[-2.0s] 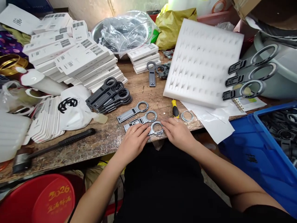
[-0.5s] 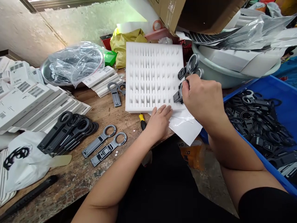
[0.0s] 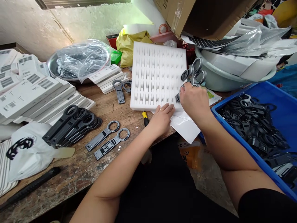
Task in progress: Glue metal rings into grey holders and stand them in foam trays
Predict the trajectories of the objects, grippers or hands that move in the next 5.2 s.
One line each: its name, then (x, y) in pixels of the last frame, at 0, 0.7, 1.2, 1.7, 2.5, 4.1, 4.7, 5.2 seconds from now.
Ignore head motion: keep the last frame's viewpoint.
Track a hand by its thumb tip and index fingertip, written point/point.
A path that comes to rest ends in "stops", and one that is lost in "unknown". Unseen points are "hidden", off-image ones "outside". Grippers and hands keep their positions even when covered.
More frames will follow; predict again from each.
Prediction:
grey ring holder: (112, 144) (117, 140) (118, 140) (182, 95) (172, 96) hidden hidden (175, 98)
grey ring holder: (103, 136) (103, 136) (103, 136) (103, 136) (103, 136) (166, 95) (159, 99) (158, 97)
left hand: (168, 120)/(175, 109) (118, 149)/(120, 143) (116, 147)/(117, 139) (137, 140)/(133, 125) (130, 141)/(130, 129) (156, 117)/(160, 106) (154, 121)/(159, 108) (72, 129)/(70, 121)
right hand: (181, 88)/(184, 90) (159, 126)/(156, 124) (124, 131)/(129, 131) (184, 87)/(184, 88) (178, 88)/(179, 87) (169, 75)/(173, 75) (151, 90)/(155, 87) (127, 120)/(127, 118)

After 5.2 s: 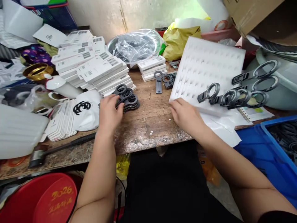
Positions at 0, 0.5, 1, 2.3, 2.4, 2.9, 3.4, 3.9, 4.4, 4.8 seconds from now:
grey ring holder: hidden hidden (144, 117) (152, 133) (152, 134) (152, 134) (152, 134) (152, 134) (154, 132) (156, 131)
grey ring holder: hidden hidden (127, 105) (147, 124) stops
grey ring holder: hidden hidden hidden hidden (122, 103) (145, 112) (142, 115) stops
small translucent glue bottle: (109, 121) (109, 121) (109, 121) (109, 121) (109, 121) (109, 121) (103, 121) (97, 122) (155, 125) (183, 120)
left hand: (122, 103)/(121, 96) (115, 98)/(116, 93) (125, 101)/(129, 97) (124, 108)/(126, 99) (123, 106)/(125, 97) (143, 113)/(147, 109) (113, 120)/(104, 118) (104, 127)/(92, 125) (164, 135)/(154, 133) (158, 135)/(161, 132)
right hand: (171, 108)/(168, 106) (134, 98)/(129, 94) (156, 117)/(153, 115) (168, 135)/(164, 132) (168, 135)/(164, 132) (169, 134)/(165, 131) (160, 131)/(155, 129) (163, 133)/(159, 131) (160, 138)/(156, 123) (183, 119)/(184, 120)

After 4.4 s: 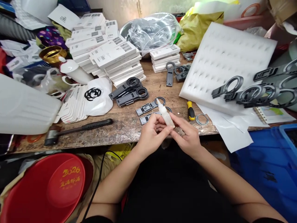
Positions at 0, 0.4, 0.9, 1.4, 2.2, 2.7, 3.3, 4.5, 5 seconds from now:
small translucent glue bottle: (166, 116) (195, 114) (185, 110) (179, 112) (177, 118) (181, 110) (187, 117) (174, 113) (179, 118)
left hand: (175, 127)/(165, 124) (167, 128)/(169, 125) (163, 129)/(168, 127) stops
right hand: (169, 129)/(167, 114) (195, 113)/(195, 114) (178, 112)/(181, 109) (172, 115)/(174, 112) (170, 121)/(172, 118) (174, 113)/(178, 111) (180, 119)/(183, 117) (168, 116)/(171, 114) (172, 121)/(175, 117)

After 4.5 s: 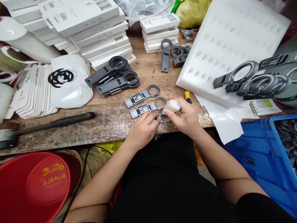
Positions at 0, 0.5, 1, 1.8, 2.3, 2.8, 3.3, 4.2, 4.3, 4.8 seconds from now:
small translucent glue bottle: (172, 107) (177, 113) (171, 97) (164, 90) (175, 90) (175, 91) (163, 89) (172, 91) (175, 85) (162, 81)
left hand: (158, 124)/(162, 121) (158, 124)/(163, 119) (153, 107)/(155, 105) (152, 107)/(155, 107) (152, 107)/(154, 107) (153, 107)/(155, 106) (152, 107)/(155, 107) (152, 107)/(154, 104) (148, 102)/(151, 98) (146, 98)/(149, 97)
right hand: (164, 110)/(168, 107) (169, 116)/(173, 112) (161, 99)/(167, 97) (155, 92)/(161, 91) (166, 94)/(172, 92) (166, 94)/(172, 93) (154, 91)/(161, 90) (165, 90)/(170, 90) (169, 82)/(173, 83) (153, 82)/(161, 82)

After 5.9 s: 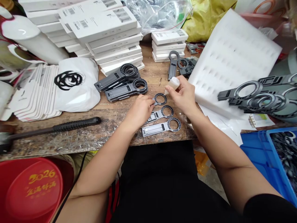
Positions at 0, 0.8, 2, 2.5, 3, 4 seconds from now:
right hand: (164, 85)/(171, 87) (159, 84)/(167, 85) (166, 88)/(172, 89) (172, 80)/(177, 82) unknown

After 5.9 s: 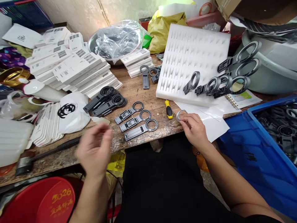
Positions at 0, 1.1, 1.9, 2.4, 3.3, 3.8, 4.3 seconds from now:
silver metal ring: (181, 115) (153, 132) (155, 137) (145, 137) (150, 125) stops
silver metal ring: (182, 116) (156, 131) (160, 133) (177, 125) (176, 124) stops
left hand: (110, 130)/(110, 123) (153, 136)/(153, 140) (147, 141)/(150, 145) (142, 134)/(144, 142) (143, 132)/(146, 126) (143, 133)/(150, 127) (144, 133)/(151, 126)
right hand: (181, 121)/(179, 122) (158, 132)/(163, 135) (167, 129)/(173, 132) (177, 123)/(184, 127) (153, 122)/(152, 119) (158, 124)/(153, 121) (176, 124)/(173, 121)

